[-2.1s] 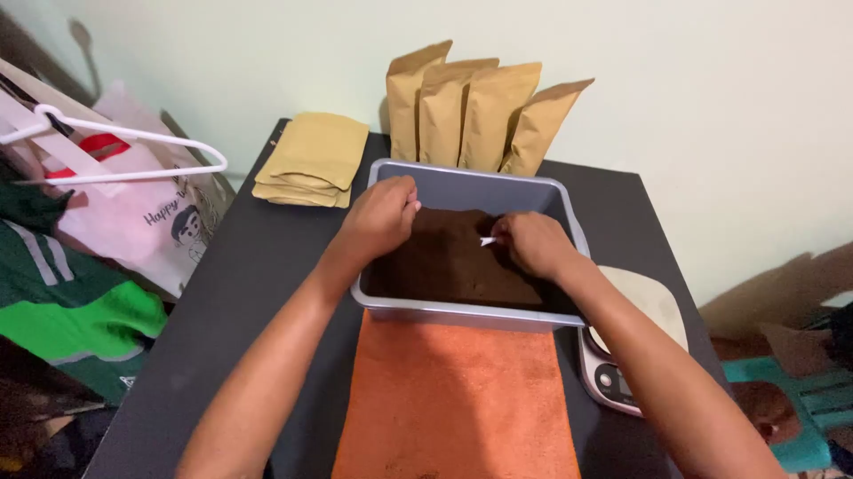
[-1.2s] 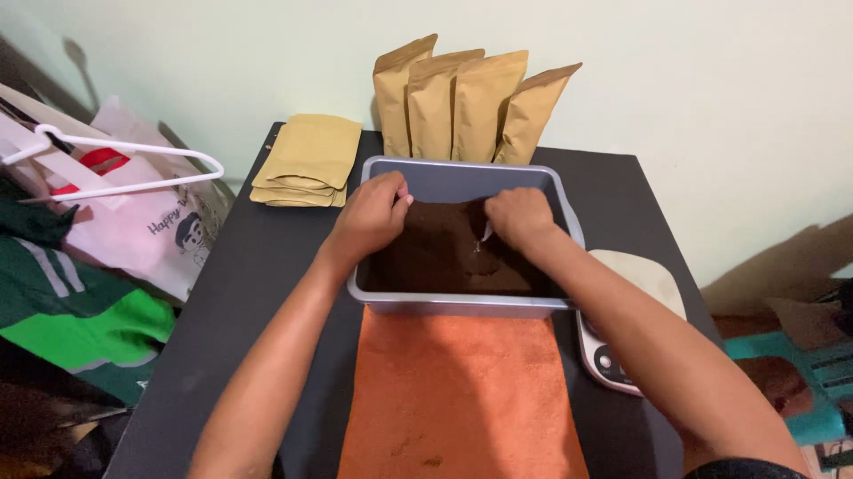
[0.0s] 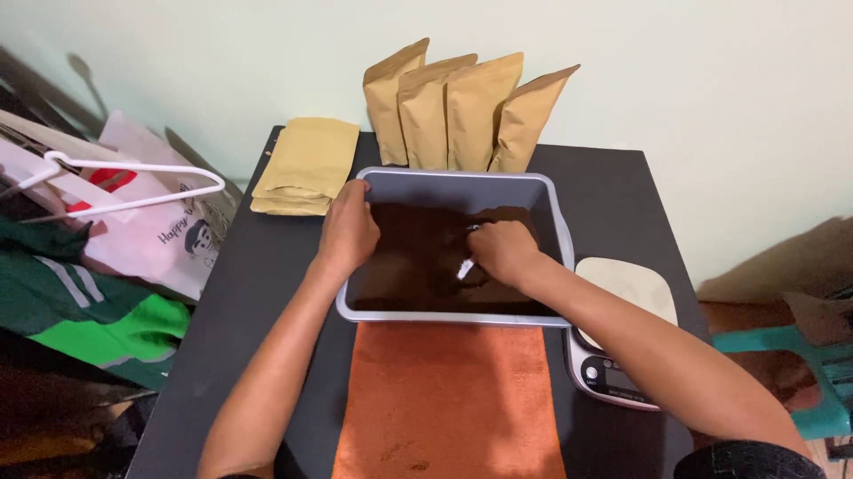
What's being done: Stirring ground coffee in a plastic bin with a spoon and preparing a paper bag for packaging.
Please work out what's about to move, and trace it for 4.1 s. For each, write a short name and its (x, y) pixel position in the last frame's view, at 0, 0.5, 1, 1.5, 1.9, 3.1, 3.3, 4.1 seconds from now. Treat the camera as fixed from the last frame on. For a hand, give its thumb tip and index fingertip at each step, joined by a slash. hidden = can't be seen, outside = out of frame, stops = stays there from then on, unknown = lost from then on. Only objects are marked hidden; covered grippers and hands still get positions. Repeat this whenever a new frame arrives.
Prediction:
white plastic spoon: (468, 266) (482, 223) (471, 264) (487, 267) (499, 270) (493, 278) (477, 276) hidden
right hand: (477, 253)/(487, 261) (494, 215)/(499, 223) (483, 245)/(492, 260) (521, 223)/(523, 236) (511, 261)/(520, 265) (520, 262)/(526, 276) (497, 259)/(500, 267) (470, 232)/(477, 243)

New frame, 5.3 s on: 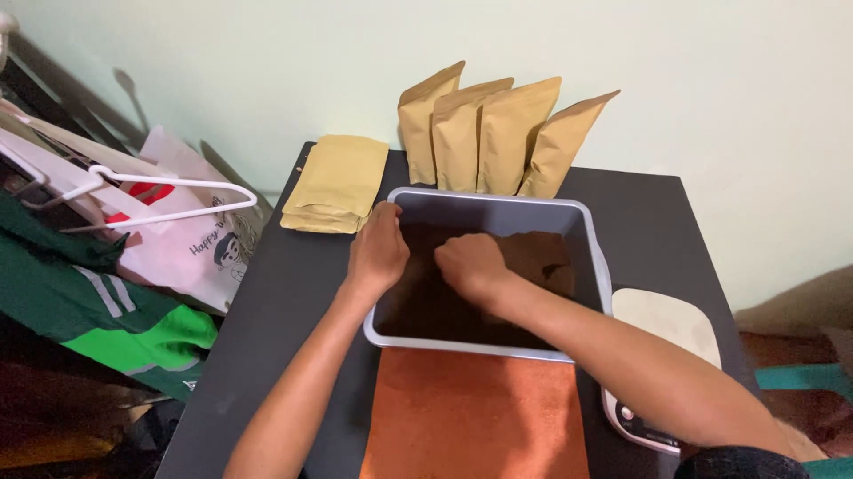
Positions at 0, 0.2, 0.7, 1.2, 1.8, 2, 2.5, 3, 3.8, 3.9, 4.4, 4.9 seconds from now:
white plastic spoon: hidden (463, 226) (452, 218) (502, 228) (547, 233) (548, 259) (548, 256) (537, 282) (510, 248) (514, 255) (526, 246) (498, 295)
right hand: (454, 255)/(460, 273) (491, 221)/(491, 240) (472, 214)/(473, 223) (510, 219)/(516, 233) (565, 234)/(570, 239) (570, 262)/(575, 273) (573, 251)/(572, 261) (566, 271)/(566, 280) (528, 249)/(527, 248) (540, 255)/(536, 258) (555, 240)/(557, 249) (521, 289)/(519, 296)

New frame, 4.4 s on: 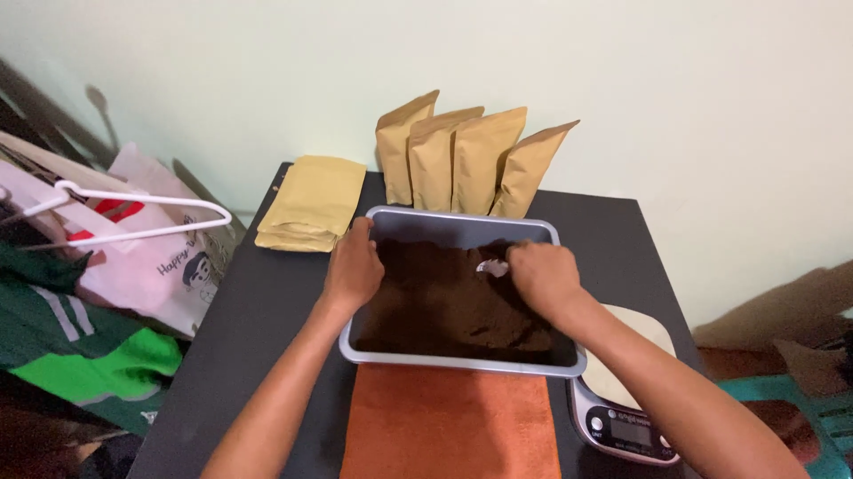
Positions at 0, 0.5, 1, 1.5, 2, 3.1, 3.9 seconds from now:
white plastic spoon: (498, 267) (471, 313) (480, 273) (446, 314) (436, 272) (422, 315) (454, 313)
left hand: (367, 242)/(370, 225) (369, 241)/(372, 224) (370, 241)/(372, 223) (370, 240)/(372, 224) (375, 234)/(370, 227) (396, 213)/(395, 216) (398, 215)/(404, 214)
right hand: (525, 262)/(526, 270) (493, 307)/(492, 315) (495, 262)/(498, 271) (463, 303)/(470, 316) (448, 264)/(454, 272) (433, 301)/(444, 317) (465, 299)/(477, 308)

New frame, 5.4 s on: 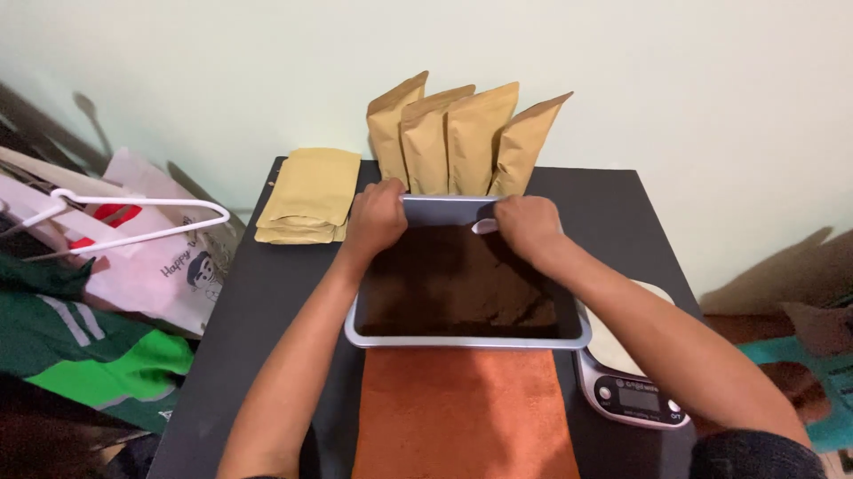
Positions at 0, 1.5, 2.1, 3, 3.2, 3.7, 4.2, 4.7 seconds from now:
white plastic spoon: (490, 226) (472, 240) (442, 234) (510, 271) (530, 282) (524, 277) (483, 250) (488, 257)
left hand: (396, 201)/(400, 197) (393, 197)/(400, 196) (393, 179)/(394, 185) (403, 202)/(404, 194) stops
right hand: (509, 216)/(512, 223) (494, 242)/(493, 245) (463, 228)/(465, 234) (538, 264)/(541, 275) (557, 270)/(561, 285) (533, 272)/(542, 274) (506, 243)/(512, 254) (517, 249)/(524, 262)

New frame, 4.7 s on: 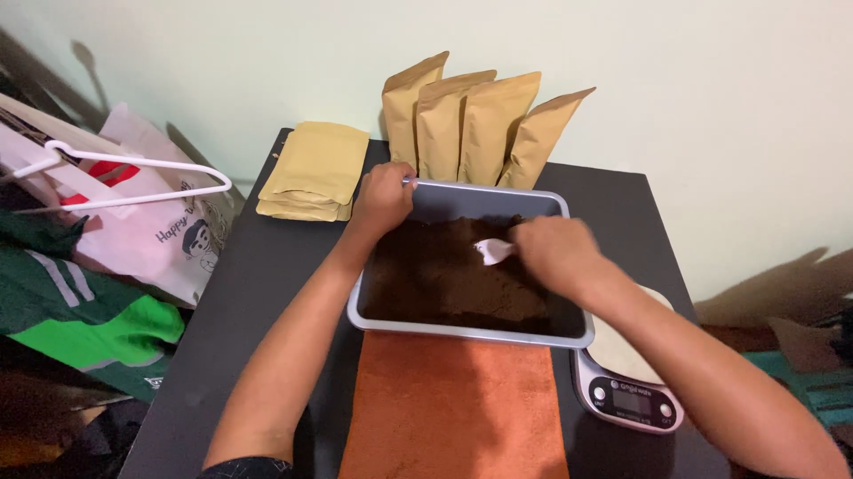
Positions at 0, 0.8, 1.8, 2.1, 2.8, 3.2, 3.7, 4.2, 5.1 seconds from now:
white plastic spoon: (504, 249) (496, 284) (489, 298) (456, 281) (535, 301) stops
filled kraft paper bag: (403, 113) (403, 113) (403, 113) (403, 113) (403, 113) (403, 113) (403, 113) (403, 113) (385, 73)
left hand: (412, 185)/(413, 180) (413, 186)/(414, 179) (417, 185)/(415, 180) (416, 184)/(413, 180) (422, 168)/(423, 170) (439, 182)/(425, 193) (462, 186)/(458, 177) (505, 236)/(506, 191) (347, 4)/(354, 22)
right hand: (528, 243)/(533, 257) (530, 284)/(525, 294) (512, 295)/(500, 305) (475, 275)/(473, 286) (528, 264)/(517, 266) (503, 250)/(490, 237) (477, 202)/(469, 191) (497, 241)/(485, 212) (535, 278)/(531, 267)

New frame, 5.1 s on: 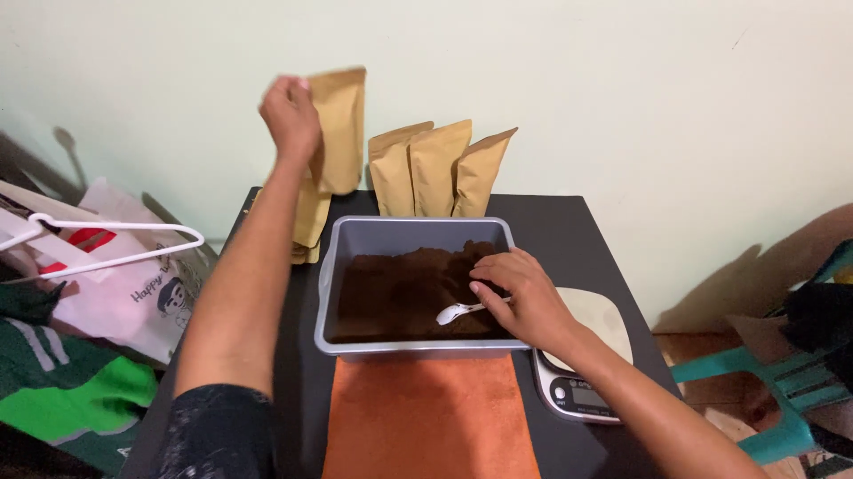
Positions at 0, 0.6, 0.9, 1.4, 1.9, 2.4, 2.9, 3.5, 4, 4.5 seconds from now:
filled kraft paper bag: (335, 132) (408, 333) (437, 440) (426, 439) (350, 438) (354, 452) (439, 463) outside (536, 417) (661, 310)
left hand: (297, 81)/(305, 94) (367, 242)/(369, 239) (413, 407)/(423, 414) (383, 403)/(397, 388) (292, 403)/(306, 401) (293, 424)/(311, 422) (408, 445)/(424, 441) (436, 477)/(449, 463) (351, 452)/(370, 400) (230, 437)/(243, 422)
right hand: (475, 286)/(472, 279) (422, 406)/(433, 306) (455, 441)/(446, 407) (609, 377)/(602, 376) (626, 397)/(641, 366) (634, 385)/(652, 360) outside/(461, 433) (480, 477)/(479, 471) (571, 395)/(562, 389) (704, 283)/(709, 278)

